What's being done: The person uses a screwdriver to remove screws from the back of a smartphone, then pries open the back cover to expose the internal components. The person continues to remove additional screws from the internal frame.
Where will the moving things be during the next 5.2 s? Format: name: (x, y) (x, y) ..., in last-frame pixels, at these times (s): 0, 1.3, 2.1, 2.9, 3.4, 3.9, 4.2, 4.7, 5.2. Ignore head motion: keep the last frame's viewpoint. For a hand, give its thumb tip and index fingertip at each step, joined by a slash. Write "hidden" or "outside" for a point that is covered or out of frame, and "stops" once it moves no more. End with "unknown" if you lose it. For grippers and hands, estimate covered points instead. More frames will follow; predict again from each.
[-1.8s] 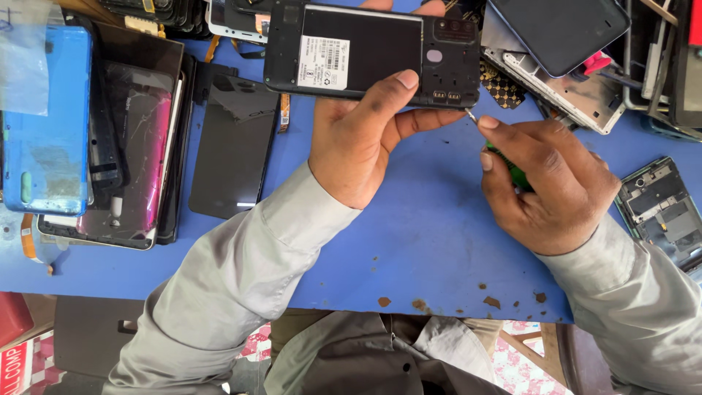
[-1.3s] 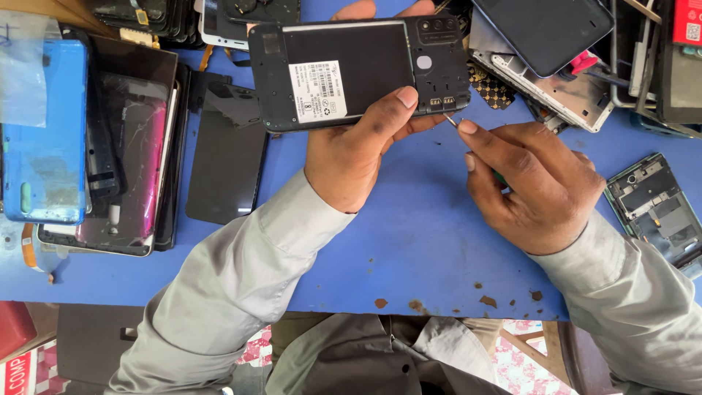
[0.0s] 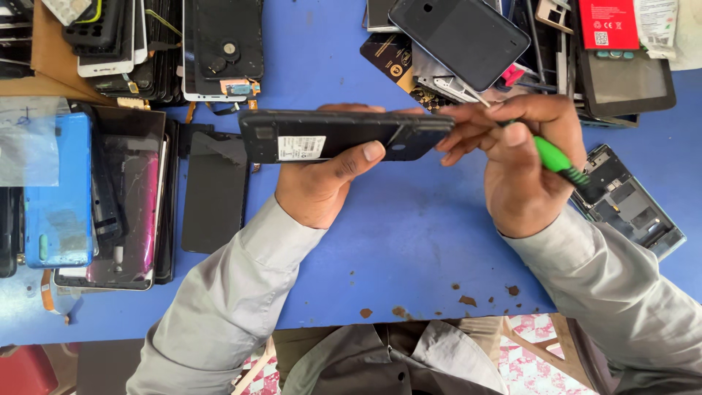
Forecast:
black smartphone with white battery label: (346, 135) (398, 187) (411, 202) (428, 191) (437, 187) (427, 185) stops
green and black screwdriver: (542, 149) (504, 154) (504, 163) (534, 149) (538, 170) (522, 177) (521, 177) (522, 186) (526, 190)
left hand: (375, 156)/(375, 119) (417, 177)/(435, 139) (424, 186)/(447, 148) (412, 172)/(427, 121) (422, 202)/(428, 129) (440, 220)/(424, 123) (435, 221)/(415, 119) (438, 228)/(418, 116) (442, 224)/(411, 117)
right hand: (518, 133)/(507, 105) (448, 152)/(471, 99) (457, 161)/(477, 106) (464, 159)/(505, 112) (454, 177)/(502, 123) (441, 190)/(489, 127) (439, 186)/(485, 127) (442, 195)/(476, 152) (444, 204)/(481, 162)

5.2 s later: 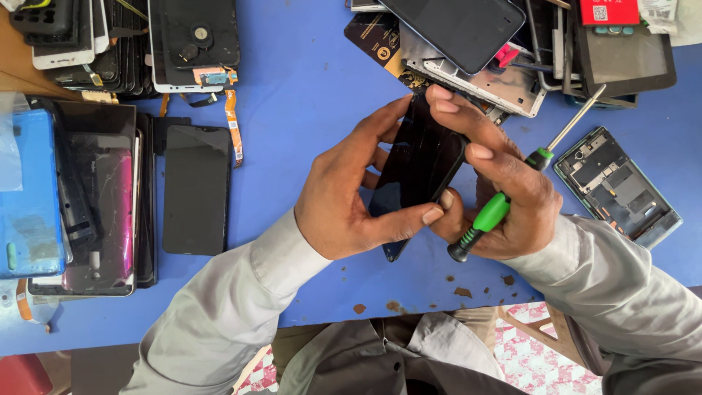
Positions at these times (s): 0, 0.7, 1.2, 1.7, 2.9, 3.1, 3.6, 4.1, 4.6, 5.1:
black smartphone with white battery label: (417, 170) (416, 165) (366, 139) (362, 123) (384, 150) (376, 148) (386, 152) (379, 146) (373, 143) (369, 137)
green and black screwdriver: (520, 179) (541, 181) (515, 178) (475, 188) (544, 151) (536, 169) (482, 192) (431, 191) (424, 190) (421, 186)
left hand: (432, 215)/(398, 103) (423, 214)/(403, 104) (311, 117)/(406, 104) (296, 94)/(395, 77) (357, 140)/(413, 114) (341, 123)/(409, 102) (369, 128)/(405, 114) (358, 123)/(383, 104) (338, 120)/(384, 107) (327, 115)/(379, 97)
right hand: (435, 194)/(472, 150) (431, 192)/(487, 151) (497, 228)/(490, 131) (456, 172)/(458, 141) (524, 108)/(495, 140) (516, 133)/(499, 141) (458, 150)/(468, 149) (401, 163)/(405, 149) (400, 170)/(400, 156) (403, 165)/(399, 146)

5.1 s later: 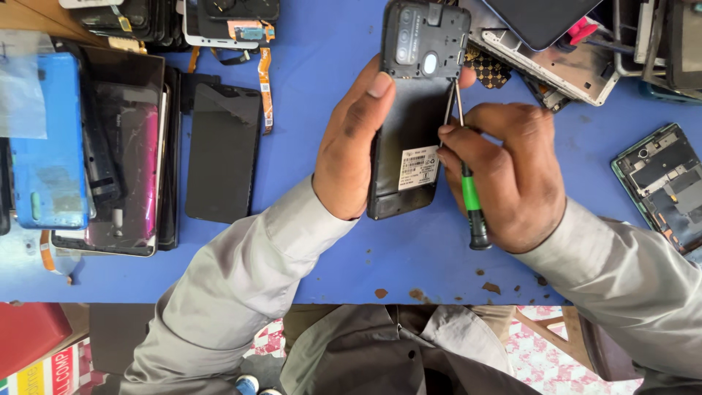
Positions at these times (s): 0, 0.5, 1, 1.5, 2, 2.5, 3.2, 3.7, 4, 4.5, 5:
black smartphone with white battery label: (417, 110) (404, 90) (398, 82) (420, 90) (421, 89) (417, 83) (423, 88) (419, 85) (435, 109) (452, 135) (449, 122)
green and black screwdriver: (467, 170) (460, 164) (468, 148) (460, 142) (464, 146) (468, 149) (494, 162) (535, 174) (626, 76) (570, 102) (568, 103)
left hand: (376, 80)/(432, 65) (372, 69)/(423, 44) (404, 81)/(416, 50) (425, 106)/(430, 59) (413, 95)/(435, 66) (409, 87)/(428, 62) (413, 85)/(424, 69) (410, 82)/(424, 51) (425, 94)/(450, 67) (451, 129)/(448, 111) (454, 123)/(431, 108)
right hand: (447, 145)/(451, 123) (417, 209)/(448, 115) (459, 151)/(457, 104) (452, 148)/(451, 102) (426, 162)/(451, 96) (431, 167)/(458, 100) (476, 151)/(471, 125) (501, 168)/(514, 138) (551, 114)/(576, 55) (489, 148)/(544, 69) (484, 126)/(546, 59)

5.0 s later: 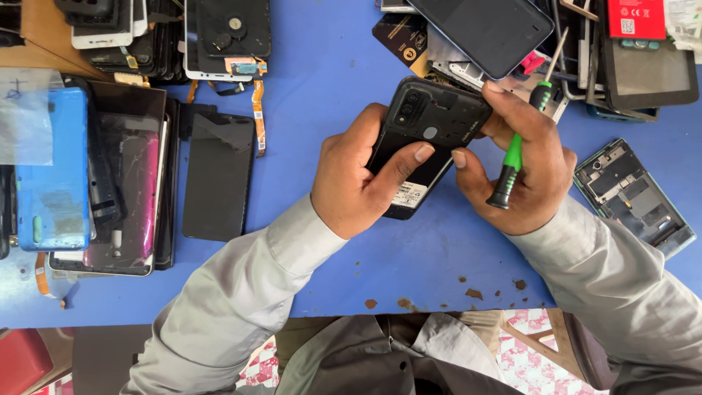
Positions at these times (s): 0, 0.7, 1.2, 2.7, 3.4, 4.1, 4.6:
black smartphone with white battery label: (424, 145) (429, 159) (428, 97) (352, 109) (366, 109) (365, 112) (353, 103)
green and black screwdriver: (524, 126) (543, 121) (554, 86) (506, 138) (500, 147) (507, 151) (511, 147)
left hand: (428, 146)/(408, 133) (440, 173)/(422, 113) (358, 111)/(380, 67) (352, 104)/(365, 70) (413, 141)/(355, 58) (426, 164)/(352, 64) (406, 151)/(362, 62)
right hand: (456, 148)/(502, 91) (475, 147)/(507, 102) (514, 91)/(532, 36) (433, 167)/(442, 152) (432, 175)/(437, 158) (453, 156)/(448, 133) (429, 168)/(439, 145)

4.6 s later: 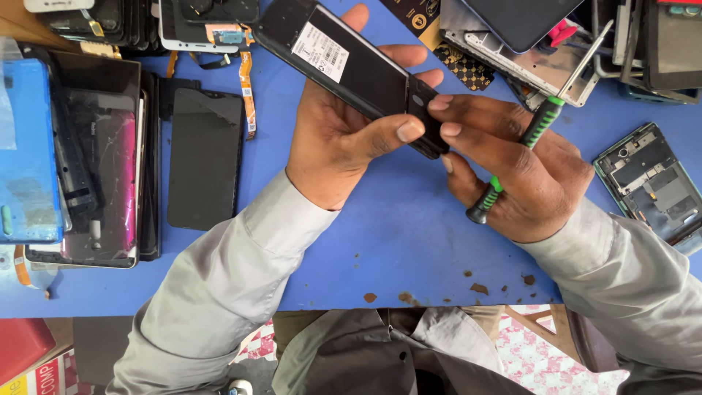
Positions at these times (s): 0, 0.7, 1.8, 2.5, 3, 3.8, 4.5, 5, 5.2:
black smartphone with white battery label: (353, 75) (361, 68) (380, 86) (383, 83) (385, 81) (380, 98) (382, 102) stops
green and black screwdriver: (535, 128) (543, 117) (543, 130) (527, 149) (521, 154) (620, 111) (628, 115) stops
left hand: (413, 131)/(365, 25) (404, 115)/outside (418, 137)/(419, 21) (415, 136)/(414, 25) (417, 131)/(410, 38) (416, 151)/(415, 59) (418, 157)/(415, 62) stops
right hand: (438, 150)/(451, 125) (422, 155)/(454, 121) (435, 136)/(449, 120) (446, 130)/(446, 128) (444, 129)/(454, 136) (467, 164)/(550, 92) (535, 140)/(568, 90) stops

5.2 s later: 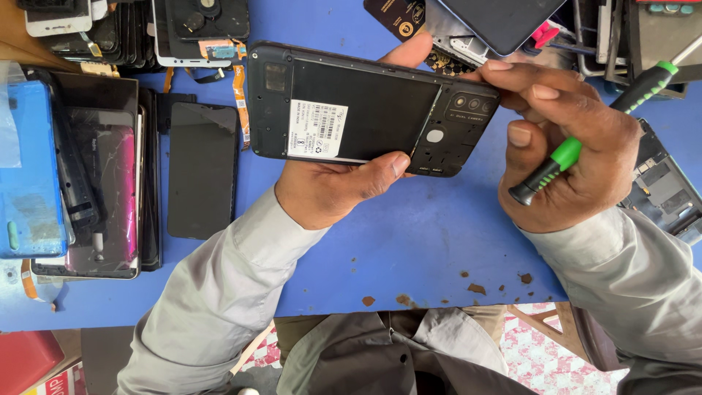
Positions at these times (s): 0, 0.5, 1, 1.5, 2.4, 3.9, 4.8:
black smartphone with white battery label: (370, 111) (362, 110) (375, 124) (383, 118) (380, 125) (379, 145) (378, 134)
green and black screwdriver: (605, 117) (613, 122) (617, 90) (600, 76) (598, 83) (606, 110) (591, 95)
left hand: (407, 162)/(402, 68) (403, 156)/(395, 64) (408, 148)/(410, 81) (417, 141)/(421, 75) (411, 143)/(418, 87) (404, 154)/(423, 114) (404, 145)/(416, 100)
right hand: (517, 137)/(553, 91) (497, 138)/(560, 90) (478, 124)/(561, 82) (481, 117)/(550, 71) (468, 123)/(537, 80) (441, 141)/(519, 102) (440, 129)/(511, 84)

